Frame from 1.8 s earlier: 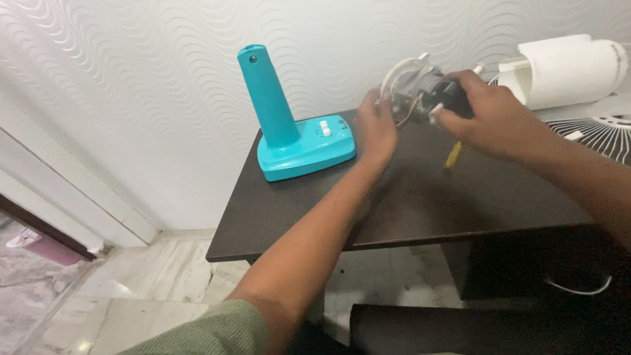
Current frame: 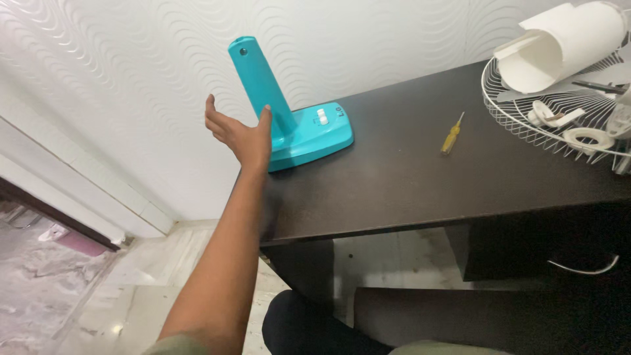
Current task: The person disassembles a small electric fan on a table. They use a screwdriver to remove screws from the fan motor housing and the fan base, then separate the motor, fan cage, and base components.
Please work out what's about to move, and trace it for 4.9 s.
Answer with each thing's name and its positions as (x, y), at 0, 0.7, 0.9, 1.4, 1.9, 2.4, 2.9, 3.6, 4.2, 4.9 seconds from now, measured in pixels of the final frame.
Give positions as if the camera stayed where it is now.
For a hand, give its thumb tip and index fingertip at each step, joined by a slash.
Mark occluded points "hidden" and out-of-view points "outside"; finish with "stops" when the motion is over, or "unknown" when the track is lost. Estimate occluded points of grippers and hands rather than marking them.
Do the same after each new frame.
teal fan base with black underside: (301, 133) (354, 126) (375, 119) (374, 88) (374, 98) (379, 72) (374, 80) (369, 79) (375, 84) (387, 80)
yellow screwdriver: (453, 135) (443, 135) (462, 124) (450, 134) (437, 145) (425, 156) (428, 158) (493, 115) (459, 97) (414, 143)
small silver screw: hidden hidden hidden hidden hidden (387, 132) (365, 137) (364, 137) (367, 141) (377, 142)
small silver screw: hidden hidden hidden hidden hidden (443, 68) (425, 101) (418, 103) (424, 110) (436, 111)
left hand: (270, 112)/(216, 98) (341, 102)/(324, 93) (348, 94)/(336, 88) (326, 82)/(354, 88) (319, 82)/(309, 72) (326, 95)/(338, 80) (362, 106)/(338, 83) (357, 109)/(335, 90) (365, 112)/(349, 96) (377, 110)/(358, 92)

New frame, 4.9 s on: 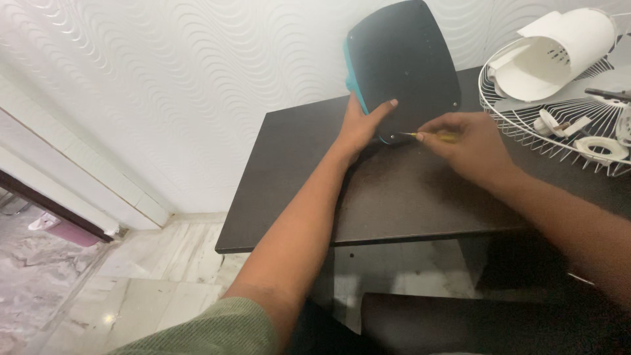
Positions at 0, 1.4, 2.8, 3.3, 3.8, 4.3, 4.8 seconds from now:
yellow screwdriver: (432, 137) (410, 130) (415, 147) (411, 146) stops
right hand: (422, 139)/(424, 133) (405, 137)/(419, 136) (401, 149)/(407, 141) (401, 153)/(403, 141) (403, 151)/(407, 140) (402, 149)/(407, 142) (403, 146)/(410, 141)

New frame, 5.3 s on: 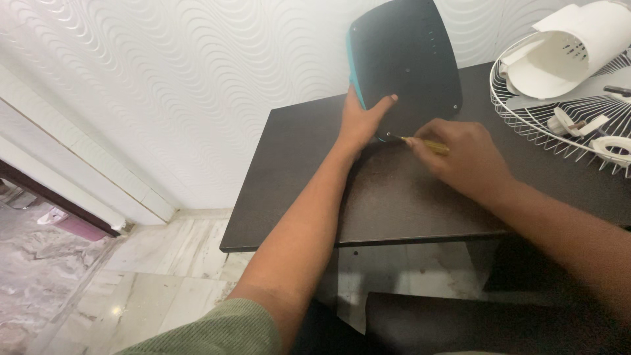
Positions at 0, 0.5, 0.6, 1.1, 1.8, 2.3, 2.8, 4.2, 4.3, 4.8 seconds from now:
yellow screwdriver: (420, 143) (422, 143) (422, 143) (421, 143) (421, 143) (420, 145) (418, 133) (421, 125) (423, 127) (429, 125)
right hand: (411, 145)/(420, 141) (409, 145)/(419, 139) (410, 145)/(418, 141) (410, 146)/(416, 137) (411, 146)/(414, 140) (411, 145)/(415, 142) (408, 138)/(417, 129) (407, 135)/(423, 130) (411, 135)/(423, 132) (415, 147)/(424, 135)

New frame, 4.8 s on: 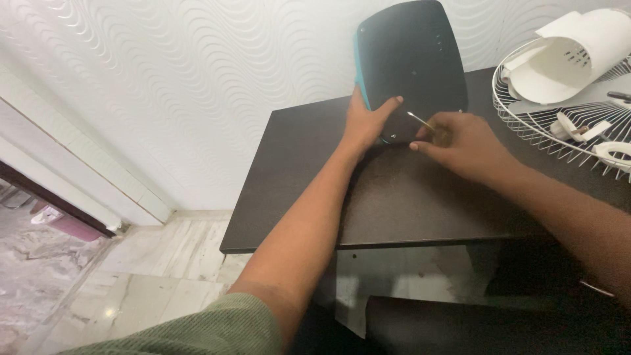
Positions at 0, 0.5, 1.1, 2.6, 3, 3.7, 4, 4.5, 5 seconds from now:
teal fan base with black underside: (410, 71) (411, 69) (411, 72) (358, 77) (356, 76) (366, 76) stops
yellow screwdriver: (431, 127) (403, 132) (401, 135) (438, 95) (438, 93) (436, 109) (444, 110) (450, 109) (451, 109)
small silver screw: (460, 111) (461, 113) (460, 113) (401, 117) (400, 116) (415, 110) (416, 112) (415, 109) (421, 108)
left hand: (396, 97)/(377, 80) (382, 85)/(378, 80) (379, 86)/(374, 80) (326, 77)/(328, 85) (325, 77)/(326, 85) (358, 105)/(339, 87) (360, 106)/(338, 86) (359, 104)/(344, 86) (363, 104)/(343, 91)
right hand: (416, 149)/(426, 137) (395, 142)/(404, 138) (393, 141)/(400, 136) (439, 108)/(444, 103) (438, 107)/(442, 100) (441, 117)/(441, 101) (440, 112)/(437, 106) (442, 109)/(446, 106) (443, 108)/(449, 105)

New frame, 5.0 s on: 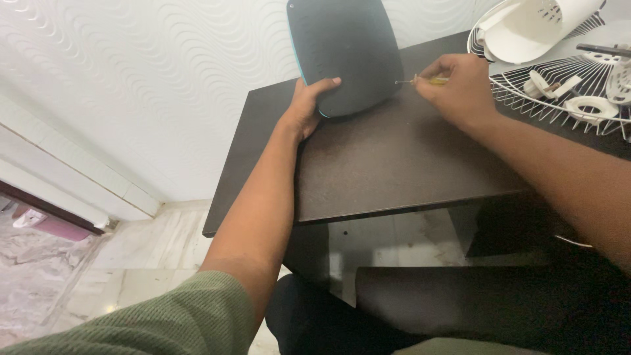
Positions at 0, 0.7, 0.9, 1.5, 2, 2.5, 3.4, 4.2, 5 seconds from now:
teal fan base with black underside: (344, 51) (349, 51) (351, 57) stops
yellow screwdriver: (426, 81) (421, 83) (420, 84) (416, 86) (417, 90) (417, 93) (425, 102) stops
small silver screw: (396, 82) (398, 90) (400, 95) stops
left hand: (338, 81)/(320, 70) (337, 83)/(331, 70) (339, 89)/(334, 76) stops
right hand: (418, 80)/(424, 77) (412, 79)/(437, 79) (408, 89)/(423, 79) (419, 93)/(431, 90) (412, 94)/(422, 92) (414, 98)/(418, 92) (417, 105)/(424, 102) stops

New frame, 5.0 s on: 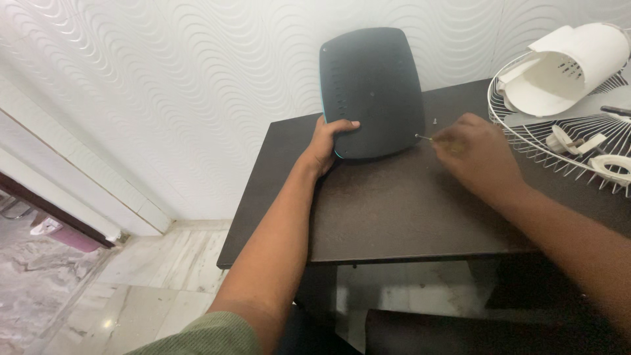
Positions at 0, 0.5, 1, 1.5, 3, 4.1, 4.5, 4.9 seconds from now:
yellow screwdriver: (444, 143) (442, 144) (441, 143) (441, 144) (441, 143) (451, 121) (425, 126) (425, 130)
right hand: (435, 148)/(439, 143) (439, 149)/(440, 144) (436, 146)/(441, 143) (436, 146)/(442, 144) (438, 145)/(444, 145) (438, 145)/(438, 133) (413, 145)/(423, 139) (417, 149)/(423, 144)

